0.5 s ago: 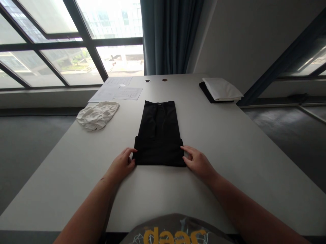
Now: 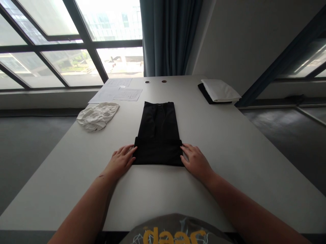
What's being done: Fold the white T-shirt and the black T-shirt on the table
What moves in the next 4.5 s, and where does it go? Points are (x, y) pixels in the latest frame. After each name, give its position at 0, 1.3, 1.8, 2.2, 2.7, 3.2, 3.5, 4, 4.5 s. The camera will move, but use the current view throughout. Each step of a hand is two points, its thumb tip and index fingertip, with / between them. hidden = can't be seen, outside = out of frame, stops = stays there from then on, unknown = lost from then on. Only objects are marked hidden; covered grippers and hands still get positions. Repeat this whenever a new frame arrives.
left hand: (133, 158)/(137, 148) (143, 141)/(144, 138) (139, 138)/(138, 139) (138, 138)/(139, 138) (141, 141)/(142, 139) (141, 138)/(142, 137) (150, 150)/(150, 138) (148, 146)/(149, 138) (161, 153)/(162, 141)
right hand: (182, 155)/(179, 147) (156, 136)/(152, 135) (151, 136)/(151, 138) (151, 137)/(153, 141) (150, 142)/(152, 141) (150, 139)/(152, 139) (150, 136)/(152, 137) (178, 141)/(177, 141) (175, 141)/(171, 139)

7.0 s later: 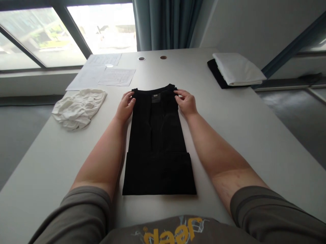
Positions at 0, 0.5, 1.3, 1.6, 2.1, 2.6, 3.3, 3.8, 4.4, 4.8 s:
black T-shirt: (157, 138) (158, 145) (157, 154) (157, 152) (162, 150) (162, 155) (158, 150) (161, 148) (160, 138) (161, 137)
left hand: (135, 98)/(134, 93) (133, 112)/(128, 108) (128, 135)/(135, 133) (151, 125)/(152, 115) (149, 128)/(149, 117) (143, 182)/(148, 163) (127, 181)/(140, 168) (126, 168)/(133, 163) (135, 126)/(137, 134) (136, 129)/(134, 135)
right hand: (176, 96)/(173, 91) (178, 111)/(177, 110) (178, 138)/(176, 138) (161, 126)/(160, 116) (164, 122)/(163, 112) (189, 179)/(182, 167) (195, 166)/(179, 159) (194, 161)/(187, 159) (183, 126)/(183, 132) (187, 131)/(187, 129)

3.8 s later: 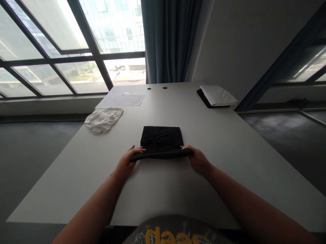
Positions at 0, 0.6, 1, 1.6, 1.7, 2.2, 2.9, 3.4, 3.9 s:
black T-shirt: (162, 144) (162, 141) (163, 141) (166, 144) (168, 146) (174, 148) stops
left hand: (137, 157)/(142, 154) (144, 131)/(145, 138) (144, 134)/(142, 139) (147, 133)/(149, 127) (148, 135)/(150, 133) (153, 137)/(156, 135) (163, 135)/(164, 133) (170, 146)/(167, 135) (154, 145)/(150, 136)
right hand: (185, 152)/(181, 152) (179, 133)/(179, 138) (182, 136)/(183, 136) (168, 140)/(167, 132) (171, 141)/(168, 133) (184, 130)/(182, 129) (185, 132)/(182, 127) (178, 143)/(181, 133) (191, 145)/(192, 138)

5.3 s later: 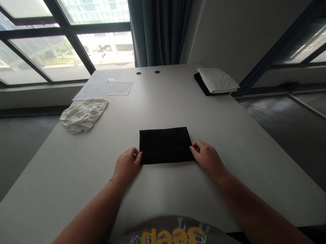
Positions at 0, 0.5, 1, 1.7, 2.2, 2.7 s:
black T-shirt: (166, 145) (166, 145) (166, 145) (166, 145) (162, 147) (158, 151)
left hand: (140, 153)/(138, 158) (139, 152)/(137, 155) (137, 147)/(139, 144) (133, 143)/(135, 135) (131, 140)/(133, 135) (135, 143)/(137, 134)
right hand: (192, 147)/(194, 151) (191, 146)/(194, 148) (186, 146)/(185, 133) (196, 136)/(192, 132) (182, 142)/(181, 136) (178, 146)/(172, 141)

